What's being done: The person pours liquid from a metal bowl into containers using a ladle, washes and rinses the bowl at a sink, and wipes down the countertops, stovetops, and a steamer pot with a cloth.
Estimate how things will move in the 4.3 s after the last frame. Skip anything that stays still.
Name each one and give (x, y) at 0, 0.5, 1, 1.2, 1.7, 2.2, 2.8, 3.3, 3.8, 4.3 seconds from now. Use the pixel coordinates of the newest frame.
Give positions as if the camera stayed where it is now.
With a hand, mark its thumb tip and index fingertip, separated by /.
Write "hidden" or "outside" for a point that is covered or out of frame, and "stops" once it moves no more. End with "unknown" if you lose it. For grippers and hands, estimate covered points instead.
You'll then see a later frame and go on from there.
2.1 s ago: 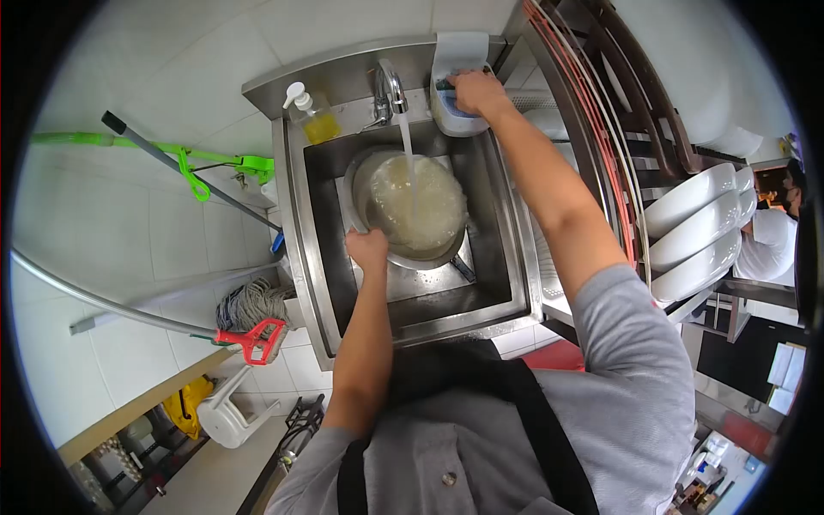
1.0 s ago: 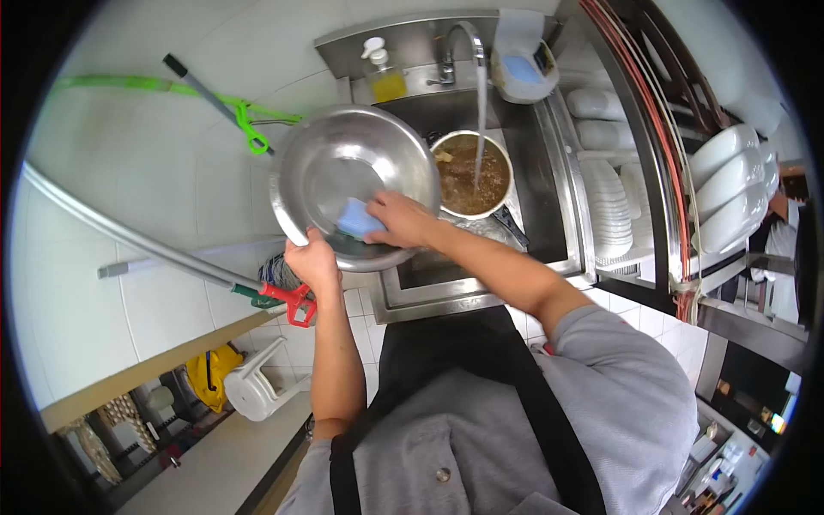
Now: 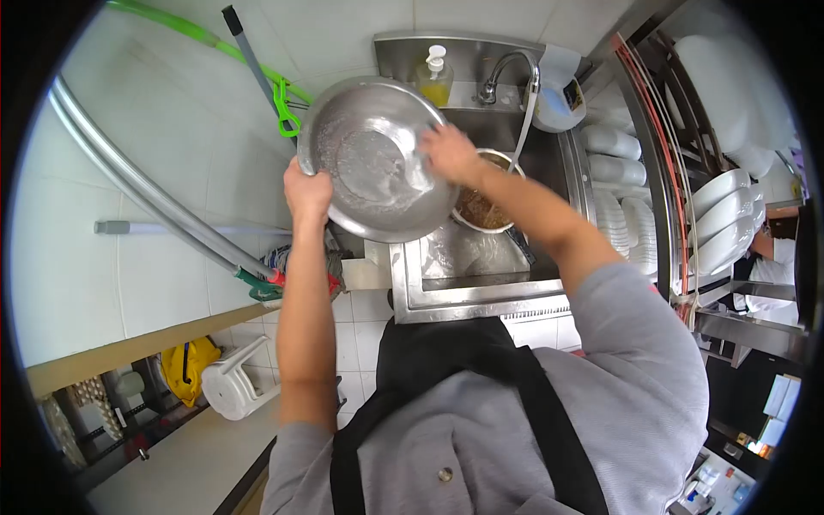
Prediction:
large stainless steel bowl: (377, 160) (414, 152) (459, 177) (451, 163) (456, 169) (418, 183) (403, 185) (402, 184) (404, 205) (425, 163)
blue sponge with green scourer: (429, 153) (453, 187) (437, 212) (469, 201) (463, 219) (443, 200) (373, 154) (350, 191) (353, 138) (411, 211)
left hand: (322, 171)/(316, 156) (345, 146)/(336, 146) (389, 178)/(379, 168) (391, 177)/(370, 164) (391, 163)/(381, 150) (355, 206)/(350, 182) (343, 209)/(338, 190) (344, 207)/(339, 186) (333, 203)/(333, 179) (373, 170)/(367, 148)
right hand: (431, 163)/(423, 154) (468, 209)/(444, 189) (457, 226)/(442, 205) (470, 221)/(456, 201) (471, 243)/(454, 217) (451, 211)/(439, 200) (375, 169)/(370, 160) (354, 189)/(348, 172) (368, 171)/(357, 172) (409, 224)/(414, 209)

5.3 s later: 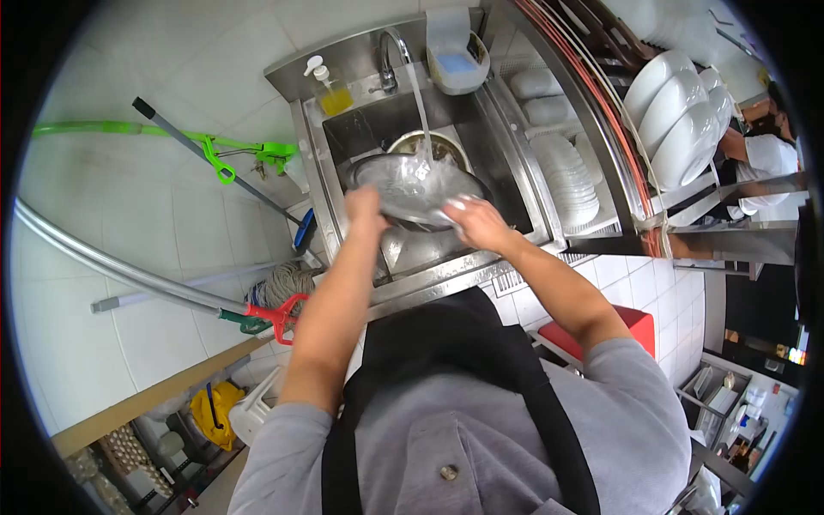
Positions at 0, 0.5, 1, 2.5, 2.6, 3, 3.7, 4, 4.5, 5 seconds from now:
large stainless steel bowl: (416, 191) (411, 198) (370, 196) (430, 177) (430, 177) (430, 177) (430, 177) (430, 177) (430, 177) (415, 167)
blue sponge with green scourer: (455, 207) (427, 226) (401, 235) (423, 110) (439, 102) (464, 39) (451, 50) stops
left hand: (372, 187)/(374, 183) (371, 190)/(364, 187) (329, 207)/(320, 191) (422, 135)/(420, 129) (429, 126)/(427, 116) (398, 139)/(387, 133) (404, 167)/(394, 162) (414, 133)/(427, 132) (427, 135)/(429, 137) (373, 158)/(367, 153)
right hand: (451, 223)/(442, 214) (433, 240)/(419, 228) (406, 242)/(394, 227) (424, 100)/(426, 99) (441, 82)/(441, 82) (489, 23)/(485, 22) (400, 142)/(404, 141) (412, 127)/(408, 142) (427, 156)/(425, 158) (421, 129)/(417, 109)

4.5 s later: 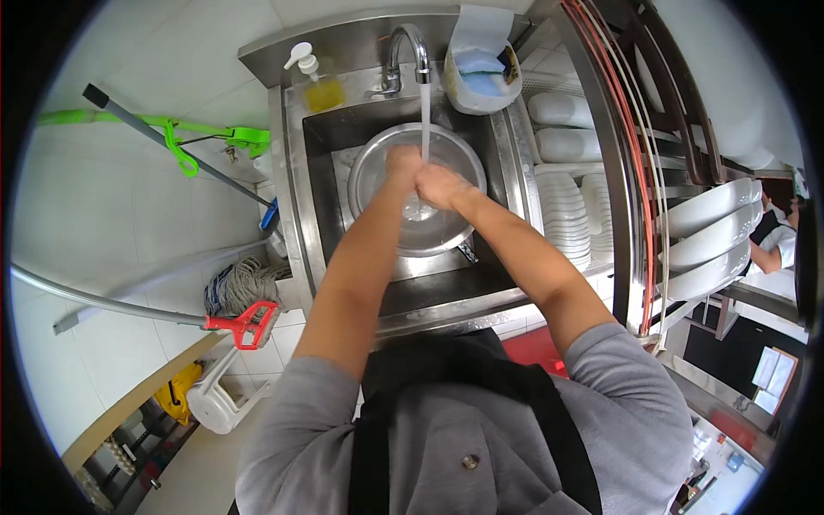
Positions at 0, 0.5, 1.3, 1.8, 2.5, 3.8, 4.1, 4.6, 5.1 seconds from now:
large stainless steel bowl: (417, 191) (403, 183) (408, 217) (408, 196) (405, 196) (410, 198) (410, 198) (408, 191) (429, 193)
left hand: (424, 150)/(425, 152) (356, 170)/(350, 161) (381, 191)/(381, 176) (363, 195)/(357, 181) (356, 202)/(352, 186) (391, 153)/(395, 153) (437, 116)/(446, 122) (362, 207)/(348, 207) (401, 159)/(419, 136)
right hand: (420, 183)/(417, 182) (420, 154)/(419, 126) (409, 175)/(407, 170) (418, 147)/(410, 133) (419, 141)/(407, 135) (384, 162)/(394, 169) (444, 110)/(433, 124) (383, 110)/(379, 120) (472, 151)/(469, 118)

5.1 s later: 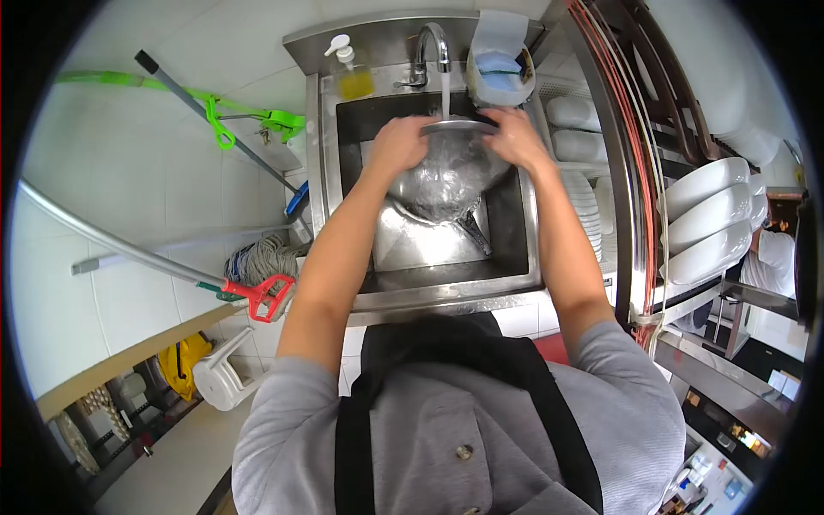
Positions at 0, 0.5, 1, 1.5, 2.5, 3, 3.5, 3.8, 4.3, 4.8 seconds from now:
large stainless steel bowl: (445, 169) (433, 159) (427, 188) (450, 177) (300, 337) (485, 433) (460, 465) (464, 454) (455, 462) (431, 454)
left hand: (422, 139)/(440, 121) (378, 189)/(406, 167) (371, 212)/(392, 189) (381, 180)/(412, 154) (280, 253)/(289, 242) (398, 336)/(402, 326) (448, 412)/(461, 404) (451, 398)/(465, 391) (440, 430)/(455, 421) (427, 441)/(427, 436)
right hand: (487, 137)/(485, 108) (503, 166)/(496, 135) (506, 216)/(498, 190) (493, 211)/(493, 188) (405, 283)/(412, 257) (423, 419)/(416, 412) (403, 440)/(407, 435) (400, 432)/(399, 425) (401, 449)/(408, 445) (409, 450)/(414, 436)

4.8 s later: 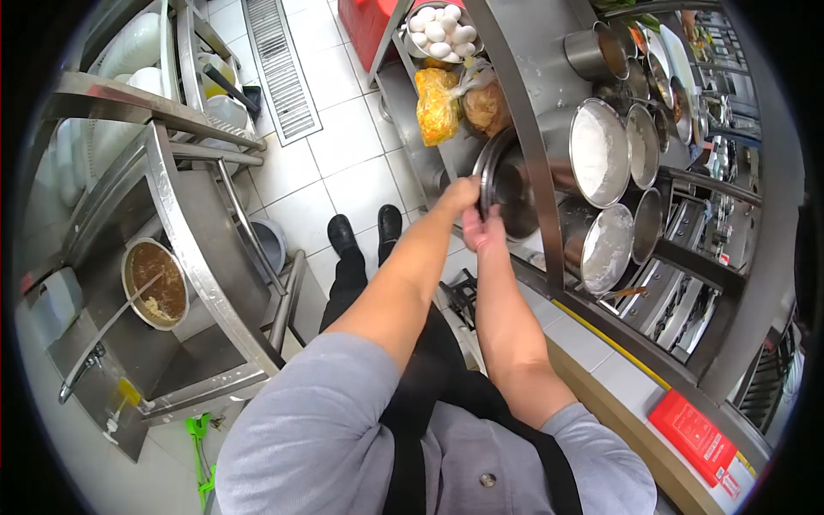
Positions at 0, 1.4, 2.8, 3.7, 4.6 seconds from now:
large stainless steel bowl: (494, 178) hidden (521, 242) hidden hidden
stack of steel bowls: (516, 188) hidden (495, 184) (495, 184) hidden
left hand: (479, 181)/(474, 177) (101, 309)/(99, 297) (100, 367)/(103, 363) (619, 332)/(621, 321) (704, 208)/(698, 207)
right hand: (500, 203)/(476, 200) (104, 332)/(115, 335) (240, 232)/(241, 214) (647, 354)/(657, 354) (698, 253)/(694, 252)

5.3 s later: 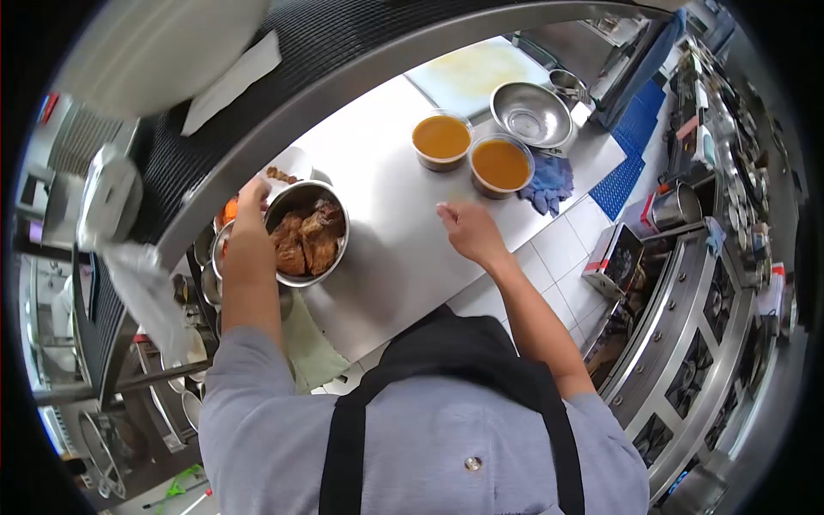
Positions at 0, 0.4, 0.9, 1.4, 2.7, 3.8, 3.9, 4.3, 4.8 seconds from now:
white bowl with a meat skewer: (285, 173) (317, 174) (385, 212) (379, 278) stops
plastic tub of orange sauce: (442, 140) (442, 140) (442, 140) (437, 142) (315, 182) (277, 190) stops
plastic tub of orange sauce: (501, 167) (501, 167) (501, 167) (501, 167) hidden (500, 165) (499, 165) (471, 159) (379, 145)
left hand: (263, 194)/(263, 199) (269, 182)/(266, 188) (362, 177)/(363, 181) (369, 232)/(368, 237) (299, 290)/(287, 289) (322, 339)/(325, 336) stops
right hand: (446, 211)/(446, 212) (463, 202)/(461, 206) (482, 113)/(481, 118) (455, 117)/(460, 125) (305, 151)/(311, 151) (479, 139)/(476, 142) (480, 139)/(478, 143) (465, 125)/(464, 132) (387, 117)/(389, 120)

